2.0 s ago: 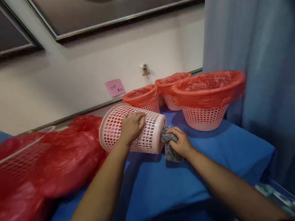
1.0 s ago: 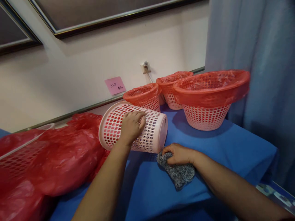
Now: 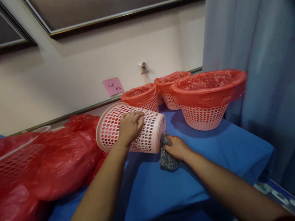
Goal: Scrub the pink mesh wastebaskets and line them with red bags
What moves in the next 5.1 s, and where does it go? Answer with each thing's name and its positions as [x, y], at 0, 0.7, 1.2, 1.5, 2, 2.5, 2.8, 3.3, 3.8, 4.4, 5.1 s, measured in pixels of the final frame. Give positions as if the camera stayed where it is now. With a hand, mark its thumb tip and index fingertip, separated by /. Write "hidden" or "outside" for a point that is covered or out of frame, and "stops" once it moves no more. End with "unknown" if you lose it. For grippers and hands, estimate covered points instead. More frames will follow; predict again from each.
gray knitted scrubbing cloth: [168, 153] [168, 148] [173, 160] [167, 144] [170, 160] [165, 143] [169, 142] [162, 151] [165, 130] [166, 129] [170, 136]
right hand: [165, 146]/[164, 141] [167, 140]/[167, 132] [168, 154]/[166, 153] [166, 142]/[163, 134] [169, 154]/[162, 151] [166, 145]/[161, 134] [168, 136]/[170, 128] [162, 147]/[162, 131] [166, 131]/[166, 116] [167, 132]/[168, 119] [169, 132]/[172, 120]

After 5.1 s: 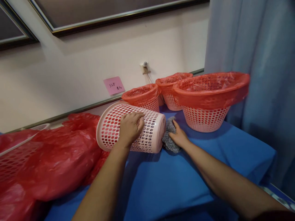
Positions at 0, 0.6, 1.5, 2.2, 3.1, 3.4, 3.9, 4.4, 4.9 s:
gray knitted scrubbing cloth: [171, 137] [175, 147] [171, 134] [170, 130] [169, 130] [167, 146] [172, 132] [176, 156] [173, 155]
right hand: [169, 133]/[173, 121] [173, 141]/[169, 136] [171, 131]/[171, 123] [171, 129]/[171, 119] [170, 127]/[172, 114] [164, 139]/[163, 136] [170, 128]/[171, 118] [168, 154]/[164, 154] [163, 149]/[164, 148]

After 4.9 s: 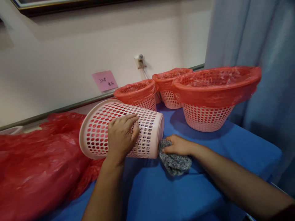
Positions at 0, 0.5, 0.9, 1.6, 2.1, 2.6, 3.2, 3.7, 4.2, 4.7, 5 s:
gray knitted scrubbing cloth: [174, 160] [170, 157] [175, 126] [178, 124] [170, 152] [166, 141] [171, 159] [166, 129] [168, 130] [161, 144] [170, 154]
right hand: [162, 153]/[164, 152] [161, 148]/[161, 144] [172, 122]/[174, 116] [176, 118]/[178, 113] [163, 142]/[165, 140] [164, 142]/[163, 133] [162, 153]/[161, 148] [166, 135]/[165, 118] [167, 128]/[165, 116] [172, 150]/[154, 147] [174, 149]/[165, 147]

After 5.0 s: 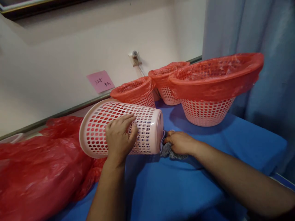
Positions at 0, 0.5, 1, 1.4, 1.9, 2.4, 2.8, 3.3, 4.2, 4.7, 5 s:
unlined pink mesh wastebasket: [121, 129] [121, 129] [120, 130] [120, 131] [120, 131] [120, 130] [121, 130] [120, 131] [127, 143] [119, 154] [92, 152]
gray knitted scrubbing cloth: [171, 151] [167, 126] [175, 158] [179, 135] [167, 136] [175, 124] [170, 151] [171, 161] [184, 147] [182, 145] [182, 145]
left hand: [135, 123]/[138, 118] [135, 123]/[138, 118] [135, 124]/[138, 118] [135, 124]/[138, 118] [135, 124]/[137, 118] [136, 124]/[138, 118] [136, 124]/[138, 118] [135, 124]/[137, 118] [103, 176]/[107, 164] [54, 211]/[76, 193] outside
right hand: [174, 145]/[165, 145] [168, 130]/[163, 116] [171, 156]/[165, 156] [174, 127]/[170, 122] [168, 140]/[161, 135] [176, 121]/[172, 115] [165, 144]/[166, 141] [169, 158]/[165, 154] [177, 139]/[171, 136] unknown

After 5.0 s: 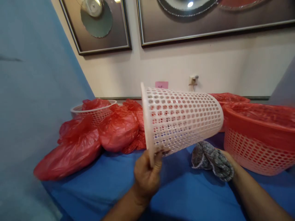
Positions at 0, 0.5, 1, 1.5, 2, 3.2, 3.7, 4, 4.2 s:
unlined pink mesh wastebasket: [180, 122] [176, 143] [175, 147] [178, 147] [177, 140] [180, 140] [176, 139] [176, 136] [172, 136]
gray knitted scrubbing cloth: [212, 161] [220, 166] [219, 167] [219, 171] hidden [190, 158] [194, 152] [177, 162] [179, 159]
left hand: [160, 155]/[162, 147] [180, 175]/[185, 169] [179, 185]/[185, 169] [160, 162]/[159, 157] [156, 156]/[155, 150] [163, 163]/[163, 168] [163, 164]/[164, 168] [172, 173]/[174, 174] [171, 174]/[172, 175]

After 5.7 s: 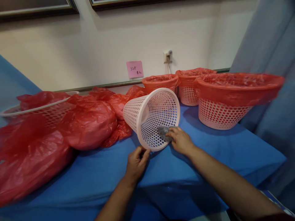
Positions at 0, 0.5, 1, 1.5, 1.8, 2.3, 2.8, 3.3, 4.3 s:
gray knitted scrubbing cloth: [164, 133] [171, 125] [161, 140] [166, 132] [161, 139] [162, 140] [169, 131] [170, 127] [166, 134]
left hand: [150, 150]/[149, 155] [145, 150]/[145, 156] [155, 151]/[155, 153] [148, 148]/[147, 155] [153, 151]/[153, 156] [153, 150]/[153, 154] [149, 149]/[149, 154] [150, 150]/[150, 154] [152, 150]/[153, 154]
right hand: [174, 139]/[166, 134] [179, 134]/[171, 129] [175, 146]/[160, 143] [176, 140]/[167, 133] [173, 143]/[162, 139] [173, 145]/[160, 143] [178, 137]/[169, 133] [178, 134]/[169, 130] [176, 141]/[166, 137]

